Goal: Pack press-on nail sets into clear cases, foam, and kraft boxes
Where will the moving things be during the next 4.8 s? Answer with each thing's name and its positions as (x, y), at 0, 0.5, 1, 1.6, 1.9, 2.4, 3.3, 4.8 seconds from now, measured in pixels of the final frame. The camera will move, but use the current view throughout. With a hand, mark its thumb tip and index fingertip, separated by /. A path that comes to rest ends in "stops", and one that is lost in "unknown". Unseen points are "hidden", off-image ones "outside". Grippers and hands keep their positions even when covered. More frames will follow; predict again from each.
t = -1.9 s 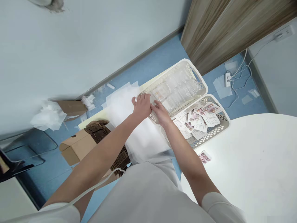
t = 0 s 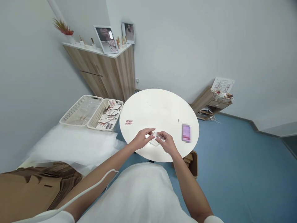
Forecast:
clear plastic hinged case: (155, 138) (167, 134) (162, 135) (155, 135) (157, 135) (157, 136) (155, 141) (157, 144)
left hand: (154, 137)/(156, 130) (163, 135)/(161, 135) (160, 131)/(159, 131) (154, 127)/(153, 132) (155, 130)/(155, 131) (153, 142)/(154, 129) (151, 148)/(154, 134) (152, 152)/(154, 138)
right hand: (157, 139)/(157, 135) (172, 134)/(171, 132) (167, 136)/(167, 134) (157, 143)/(163, 130) (158, 145)/(159, 135) (157, 144)/(160, 135) (155, 150)/(160, 141) (162, 138)/(161, 138)

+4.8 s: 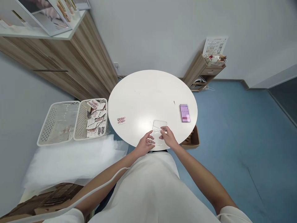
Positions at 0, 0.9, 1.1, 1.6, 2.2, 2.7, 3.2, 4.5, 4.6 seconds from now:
clear plastic hinged case: (158, 136) (157, 126) (157, 126) (157, 120) stops
card of pink press-on nails: (121, 120) (121, 120) (121, 120) (121, 120) (121, 120) (121, 120) (123, 122) (158, 122) (157, 122)
left hand: (155, 146)/(153, 131) (155, 135)/(152, 125) (155, 137)/(152, 128) (155, 132)/(152, 124) (137, 135)/(135, 130) (120, 127)/(117, 118) (120, 128)/(120, 120) (155, 129)/(154, 120) (155, 129)/(153, 119)
right hand: (161, 130)/(160, 129) (160, 134)/(162, 125) (161, 135)/(162, 128) (162, 130)/(162, 123) (165, 128)/(166, 123) (129, 125)/(128, 117) (128, 126)/(127, 118) (161, 128)/(160, 120) (161, 128)/(160, 119)

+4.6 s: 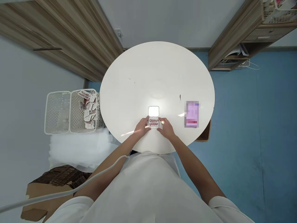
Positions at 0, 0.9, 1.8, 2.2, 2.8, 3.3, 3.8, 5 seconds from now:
clear plastic hinged case: (154, 118) (153, 123) (137, 147) (132, 152) (137, 151) (141, 147) (150, 141) (112, 117)
card of pink press-on nails: (154, 123) (153, 127) (134, 153) (131, 156) (136, 152) (140, 149) (150, 142) (112, 118)
left hand: (150, 129)/(150, 117) (149, 127)/(148, 124) (128, 152)/(133, 145) (125, 153)/(130, 145) (128, 151)/(134, 145) (136, 155)/(139, 157) (143, 148)/(142, 136) (113, 124)/(110, 116)
right hand: (158, 129)/(158, 118) (157, 130)/(157, 121) (144, 145)/(146, 136) (142, 152)/(139, 145) (140, 158)/(149, 143) (145, 155)/(154, 138) (154, 147)/(159, 131) (114, 123)/(119, 113)

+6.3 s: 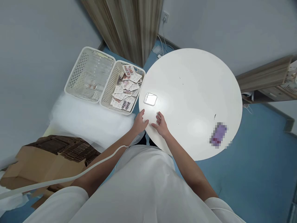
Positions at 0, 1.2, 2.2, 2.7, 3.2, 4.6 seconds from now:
white foam wrapping sheet: hidden hidden (90, 123) (89, 124) (97, 131) (159, 132)
left hand: (148, 120)/(145, 109) (108, 166)/(108, 155) (102, 125)/(103, 121) (91, 126)/(91, 124) (85, 138)/(87, 136) (170, 147)/(169, 142)
right hand: (152, 124)/(159, 111) (135, 147)/(135, 137) (104, 130)/(99, 120) (95, 132)/(85, 122) (90, 131)/(98, 121) (169, 147)/(169, 142)

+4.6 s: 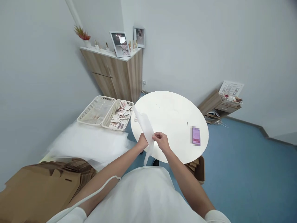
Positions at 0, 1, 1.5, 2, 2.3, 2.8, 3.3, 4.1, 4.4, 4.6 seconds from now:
clear plastic hinged case: (136, 119) (136, 119) (136, 119) (136, 119) (136, 119) (136, 119) (139, 117) (167, 129) (174, 132) (178, 132)
card of pink press-on nails: (139, 118) (139, 118) (139, 118) (139, 118) (139, 118) (139, 118) (148, 124) (166, 134) (169, 136) (169, 136)
white foam wrapping sheet: (145, 131) (168, 136) (167, 133) stops
left hand: (154, 138)/(154, 135) (160, 130)/(159, 131) (163, 145)/(162, 135) (163, 140)/(161, 131) (162, 139)/(161, 129) (141, 127)/(135, 119) (136, 126)/(134, 120) (158, 140)/(161, 133) (164, 144)/(166, 136) (164, 145)/(165, 137)
right hand: (153, 136)/(153, 135) (180, 136)/(181, 134) (172, 148)/(172, 138) (173, 143)/(173, 134) (172, 141)/(175, 133) (152, 132)/(156, 126) (138, 122)/(141, 120) (168, 142)/(168, 136) (171, 146)/(171, 138) (171, 146)/(171, 138)

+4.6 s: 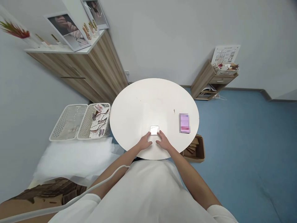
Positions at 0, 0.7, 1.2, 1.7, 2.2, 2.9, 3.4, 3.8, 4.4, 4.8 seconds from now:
clear plastic hinged case: (155, 130) (161, 137) (161, 137) (161, 137) (159, 136) (158, 141) (157, 134) (155, 134) hidden hidden
card of pink press-on nails: (155, 131) (155, 136) (155, 139) (155, 139) hidden hidden hidden hidden hidden hidden
left hand: (150, 143)/(150, 133) (148, 151)/(148, 143) (146, 146)/(147, 148) (144, 142)/(144, 144) (148, 144)/(152, 141) (153, 147)/(154, 144) (152, 139)/(152, 138) (148, 135)/(148, 138) (153, 143)/(156, 137) (153, 143)/(156, 138)
right hand: (157, 142)/(157, 133) (162, 143)/(160, 145) (162, 150)/(161, 144) (163, 141)/(162, 142) (159, 146)/(157, 143) (160, 147)/(159, 144) (159, 137)/(157, 135) (160, 133)/(159, 133) (161, 139)/(157, 139) (159, 143)/(157, 138)

